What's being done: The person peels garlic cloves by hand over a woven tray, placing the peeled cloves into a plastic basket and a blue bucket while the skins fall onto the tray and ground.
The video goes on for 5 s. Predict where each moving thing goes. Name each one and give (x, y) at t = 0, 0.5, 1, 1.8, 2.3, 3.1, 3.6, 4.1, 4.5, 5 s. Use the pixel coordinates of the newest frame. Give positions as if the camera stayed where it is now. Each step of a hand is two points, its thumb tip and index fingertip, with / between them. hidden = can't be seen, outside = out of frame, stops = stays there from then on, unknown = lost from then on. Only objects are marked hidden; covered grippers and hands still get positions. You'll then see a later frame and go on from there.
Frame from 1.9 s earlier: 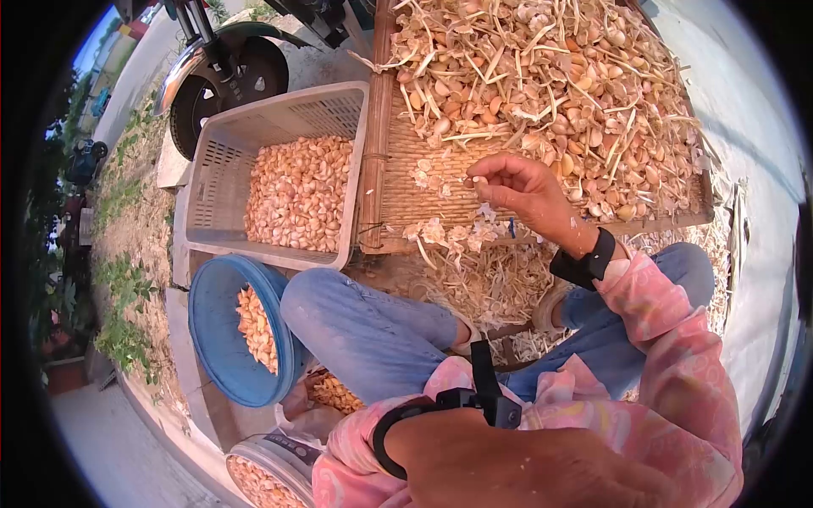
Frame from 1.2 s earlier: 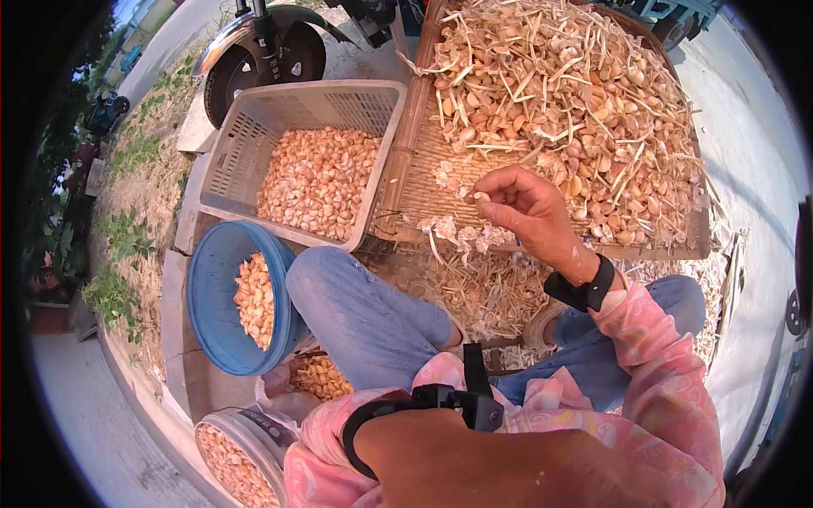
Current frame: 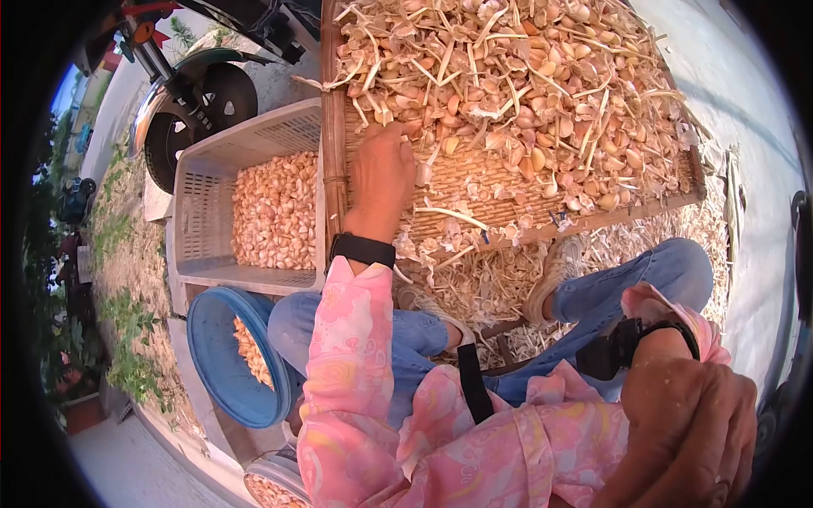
pinkish garlic clove: hidden hidden hidden hidden (474, 161) (331, 229) hidden hidden hidden hidden
large cream garlic clove: hidden hidden hidden hidden hidden hidden hidden (537, 379) (470, 404) (367, 428)
left hand: (405, 150)/(404, 132) (409, 138)/(409, 133) (422, 255)/(420, 234) (454, 160)/(450, 145) (475, 165)/(467, 153) (325, 230)/(335, 214) (445, 165)/(441, 152) (512, 369)/(538, 328) unknown
right hand: outside (519, 210)/(503, 165) (425, 154)/(416, 144) (493, 161)/(485, 158) (491, 166)/(500, 155) (466, 244)/(486, 240) (471, 240)/(482, 237) (469, 213)/(476, 209) (425, 188)/(417, 174) (457, 194)/(447, 174)

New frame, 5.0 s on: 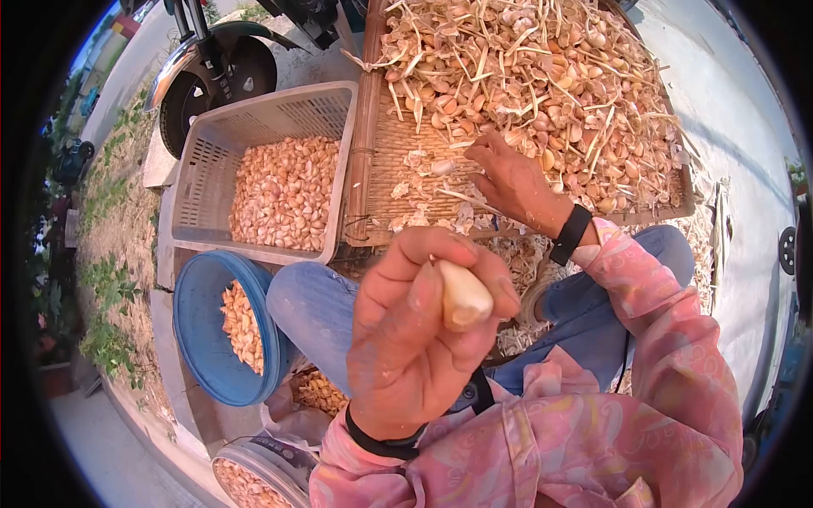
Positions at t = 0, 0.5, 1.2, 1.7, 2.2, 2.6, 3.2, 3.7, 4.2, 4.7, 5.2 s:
large cream garlic clove: (462, 295) (321, 271) hidden hidden hidden hidden hidden hidden hidden hidden hidden
orange-tan garlic clove: hidden hidden hidden (465, 194) (451, 196) (437, 200) (391, 216) (441, 224) (440, 243) (261, 275) hidden
pale yellow garlic piece: hidden hidden hidden hidden (480, 161) (460, 204) (453, 192) hidden hidden hidden hidden
left hand: (411, 302)/(455, 256) (304, 276)/(306, 240) (453, 197)/(450, 188) (451, 197)/(453, 189) (439, 195)/(438, 183) (669, 503)/(708, 454) (354, 222)/(360, 164) (438, 217)/(437, 210) (436, 236)/(434, 230) (255, 268)/(264, 272) (314, 240)/(320, 233)
right hand: (480, 175)/(472, 157) (494, 170)/(488, 152) (460, 209)/(462, 191) (473, 206)/(467, 190) (488, 164)/(476, 164) (461, 208)/(459, 204) (453, 203)/(451, 193) (449, 233)/(441, 213) (448, 242)/(441, 227) (465, 249)/(460, 241) (432, 155)/(432, 149)

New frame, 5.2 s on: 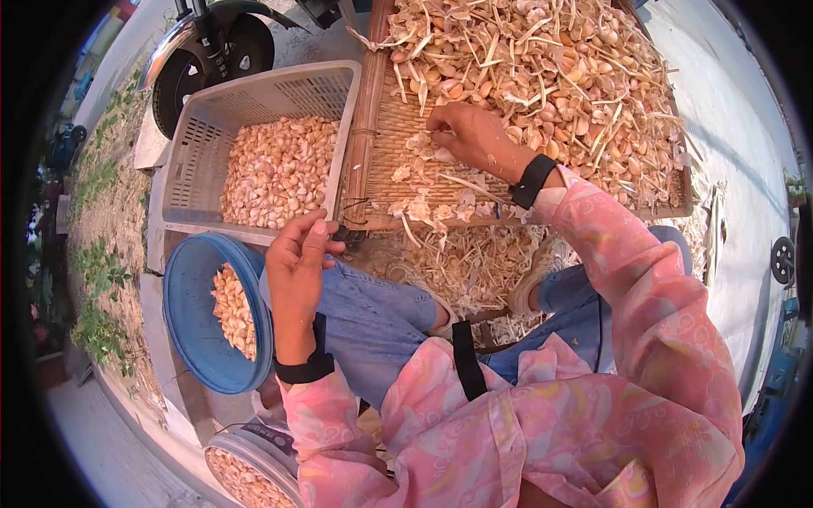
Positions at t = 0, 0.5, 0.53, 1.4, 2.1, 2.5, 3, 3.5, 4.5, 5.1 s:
left hand: (313, 223)/(319, 216) (179, 319)/(184, 301) (193, 312)/(198, 295) (441, 156)/(449, 151) outside (547, 487)/(616, 461) (419, 135)/(414, 131) (384, 128)/(377, 123) (475, 201)/(478, 189) (416, 133)/(418, 118)
right hand: (436, 139)/(437, 133) (316, 339)/(319, 328) (328, 327)/(332, 318) (484, 128)/(470, 97) (447, 144)/(442, 137) (422, 139)/(413, 132) (456, 137)/(445, 124) (443, 154)/(439, 149) (489, 206)/(494, 197) (476, 225)/(487, 227)

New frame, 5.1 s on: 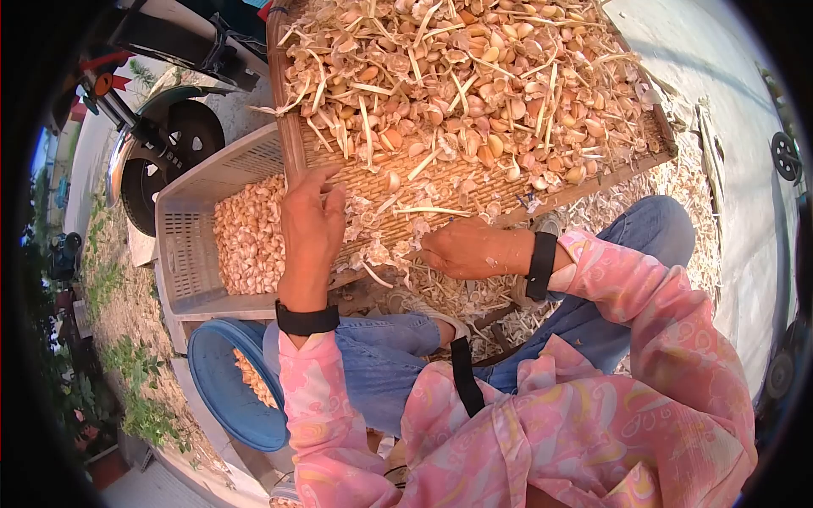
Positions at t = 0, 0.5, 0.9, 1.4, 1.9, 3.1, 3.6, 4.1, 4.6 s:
plump tan garlic clove: hidden hidden hidden hidden (381, 200) hidden (291, 198) hidden hidden
dry garlic stalk: hidden hidden hidden hidden hidden hidden (344, 257) (360, 304) (428, 299)
slender tan garlic clove: hidden hidden hidden hidden hidden hidden hidden (327, 249) (244, 315)
left hand: (336, 193)/(333, 176) (403, 164)/(398, 162) outside outside (257, 273)/(249, 257) (380, 178)/(371, 158) (305, 248)/(320, 219) (313, 246)/(323, 220) (232, 315)/(240, 295)
right hand: (429, 259)/(445, 254) (438, 194)/(438, 190) (421, 189)/(413, 176) (383, 194)/(378, 177) (389, 202)/(373, 190) (723, 474)/(693, 464) (324, 184)/(318, 165) (355, 287)/(363, 278) (438, 308)/(437, 284)

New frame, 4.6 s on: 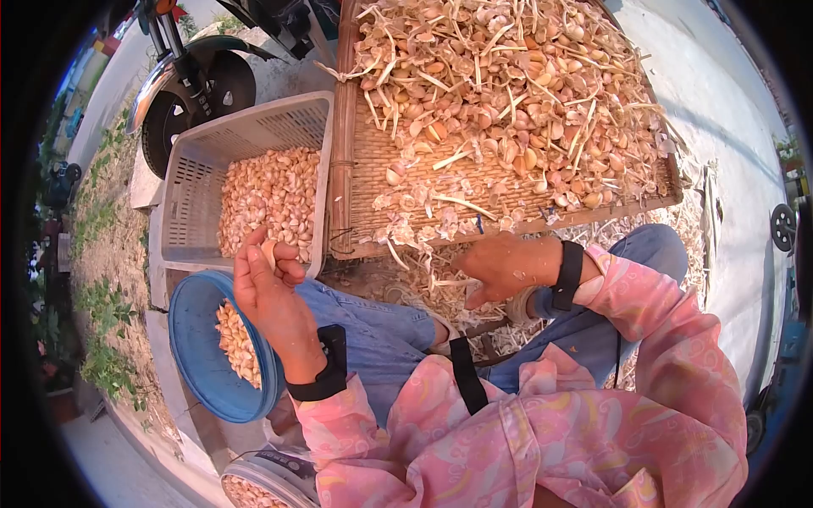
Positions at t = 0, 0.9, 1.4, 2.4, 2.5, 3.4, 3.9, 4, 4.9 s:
left hand: (256, 249)/(268, 233) (410, 198)/(421, 187) outside (362, 202)/(367, 188) (401, 202)/(412, 193) (310, 172)/(305, 151) (426, 157)/(423, 150) (451, 168)/(448, 160) (417, 124)/(416, 113)
right hand: (459, 292)/(460, 270) (436, 189)/(432, 184) (428, 153)/(422, 146) (424, 188)/(417, 178) (420, 201)/(416, 186) (450, 252)/(463, 244) (457, 184)/(463, 192) (458, 170)/(462, 184) (459, 241)/(471, 238)

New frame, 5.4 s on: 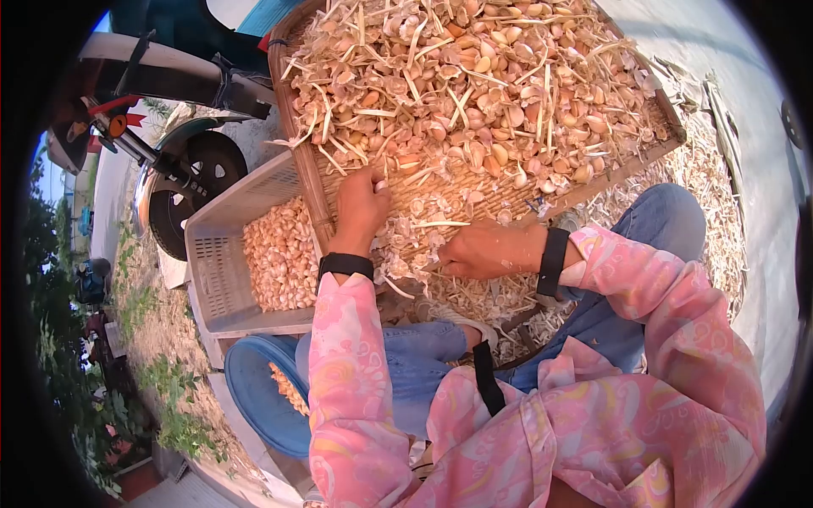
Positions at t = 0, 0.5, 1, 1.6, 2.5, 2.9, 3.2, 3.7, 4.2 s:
pink-white garlic clove: (381, 185) (384, 218) hidden hidden hidden hidden hidden hidden hidden
pale tan garlic clove: hidden hidden hidden (400, 167) (402, 237) (372, 280) (335, 335) hidden hidden
left hand: (384, 189)/(379, 182) (385, 220)/(385, 197) (305, 226)/(304, 208) (370, 190)/(370, 188) (404, 238)/(402, 232) (346, 242)/(349, 233) (314, 342)/(330, 320) outside outside
right hand: (453, 270)/(459, 263) (426, 209)/(427, 206) (394, 169)/(390, 164) (406, 175)/(387, 153) (418, 244)/(425, 230) (429, 224)/(445, 229) (430, 245)/(436, 238) (384, 232)/(382, 222) (392, 247)/(397, 238)

